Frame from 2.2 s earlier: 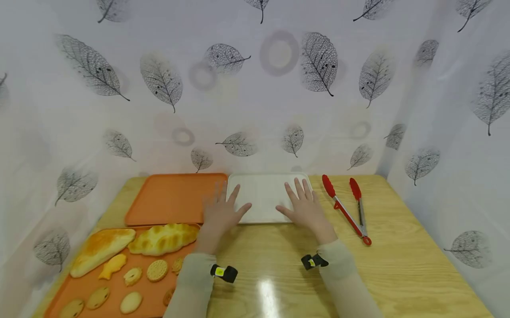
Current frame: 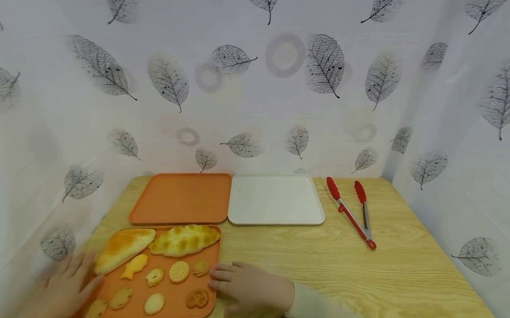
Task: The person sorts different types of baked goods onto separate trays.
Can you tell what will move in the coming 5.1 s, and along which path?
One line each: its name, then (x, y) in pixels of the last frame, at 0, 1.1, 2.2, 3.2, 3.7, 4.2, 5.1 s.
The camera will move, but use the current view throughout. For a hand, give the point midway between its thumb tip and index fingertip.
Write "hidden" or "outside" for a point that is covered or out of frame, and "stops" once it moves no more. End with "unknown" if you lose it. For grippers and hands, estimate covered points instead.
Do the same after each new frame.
orange serving tray: (151, 273) (221, 276) (278, 268) stops
red-tipped metal tongs: (358, 214) (358, 214) (358, 214) (358, 214) (356, 212) (356, 209) (346, 196)
long ridged bread: (185, 239) (244, 243) (293, 237) stops
triangular bread: (124, 247) (185, 249) (238, 242) stops
small swirl cookie: (201, 268) (265, 273) (319, 265) stops
round embossed biscuit: (179, 271) (244, 275) (299, 268) stops
left hand: (98, 263) (162, 276) (219, 274) (219, 272) unknown
right hand: (213, 300) (281, 298) (336, 280) (341, 194) (353, 209) (355, 209) (351, 202)

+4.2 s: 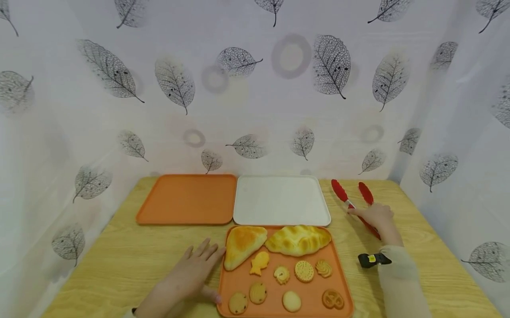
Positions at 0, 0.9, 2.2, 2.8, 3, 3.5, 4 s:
red-tipped metal tongs: (363, 212) (355, 201) (333, 225) (339, 220) (342, 216) (348, 210) (323, 196)
long ridged bread: (298, 240) (298, 240) (297, 237) (301, 232) (304, 224) (306, 212) (286, 200)
right hand: (361, 211) (358, 204) (333, 230) (342, 226) (347, 222) (351, 215) (329, 199)

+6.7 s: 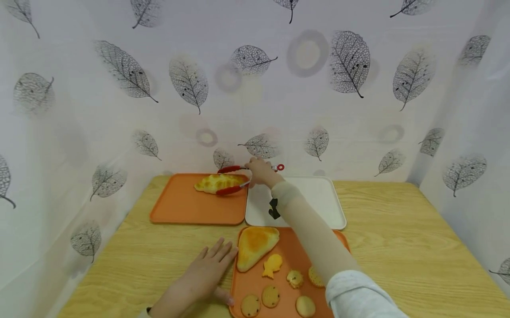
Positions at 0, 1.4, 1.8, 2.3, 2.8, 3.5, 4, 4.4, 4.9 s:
red-tipped metal tongs: (248, 175) (291, 205) (296, 223) (294, 226) (289, 223) (295, 223) (303, 208) (293, 192) (262, 181)
triangular bread: (256, 245) (256, 245) (256, 245) (256, 245) (256, 245) (260, 247) (263, 228) (253, 209) (223, 197)
right hand: (245, 176) (291, 205) (297, 223) (295, 228) (290, 225) (293, 226) (303, 210) (293, 193) (261, 181)

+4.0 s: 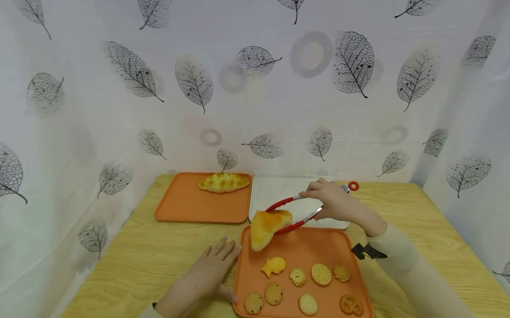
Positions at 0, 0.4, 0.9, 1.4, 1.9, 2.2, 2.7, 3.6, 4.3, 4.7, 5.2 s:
red-tipped metal tongs: (307, 207) (296, 191) (265, 180) (234, 179) (219, 184) (217, 189) (217, 188) (236, 183) (292, 195) (325, 210) (358, 238)
triangular bread: (267, 226) (257, 208) (227, 195) (198, 192) (188, 197) (185, 201) (185, 200) (189, 202) stops
right hand: (306, 209) (296, 192) (265, 180) (233, 179) (219, 185) (217, 191) (216, 191) (234, 186) (291, 196) (325, 213) (359, 242)

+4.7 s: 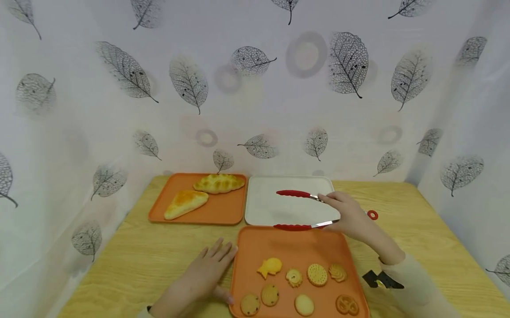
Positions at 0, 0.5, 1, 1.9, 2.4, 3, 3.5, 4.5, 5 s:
red-tipped metal tongs: (320, 210) (353, 238) (384, 261) (384, 266) (374, 246) (363, 215) (353, 197) (350, 193) (354, 191)
small swirl cookie: (337, 272) (337, 272) (337, 272) (336, 269) (329, 249) (320, 214) (317, 189) stops
right hand: (321, 213) (354, 242) (381, 265) (381, 271) (373, 249) (361, 218) (352, 199) (350, 194) (355, 193)

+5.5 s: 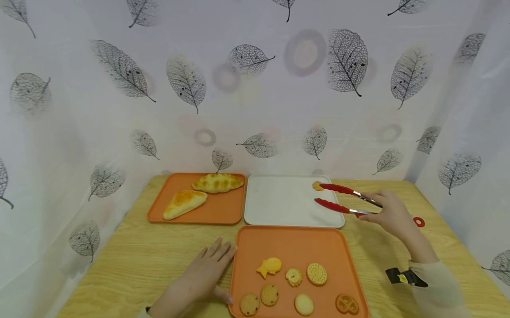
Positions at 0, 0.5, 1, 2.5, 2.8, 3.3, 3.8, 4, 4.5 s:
red-tipped metal tongs: (361, 204) (364, 231) (366, 255) (363, 241) (363, 224) (362, 208) stops
round embossed biscuit: (316, 274) (316, 274) (316, 274) (318, 243) (320, 224) (322, 204) stops
right hand: (361, 207) (365, 234) (368, 259) (363, 243) (364, 227) (363, 211) stops

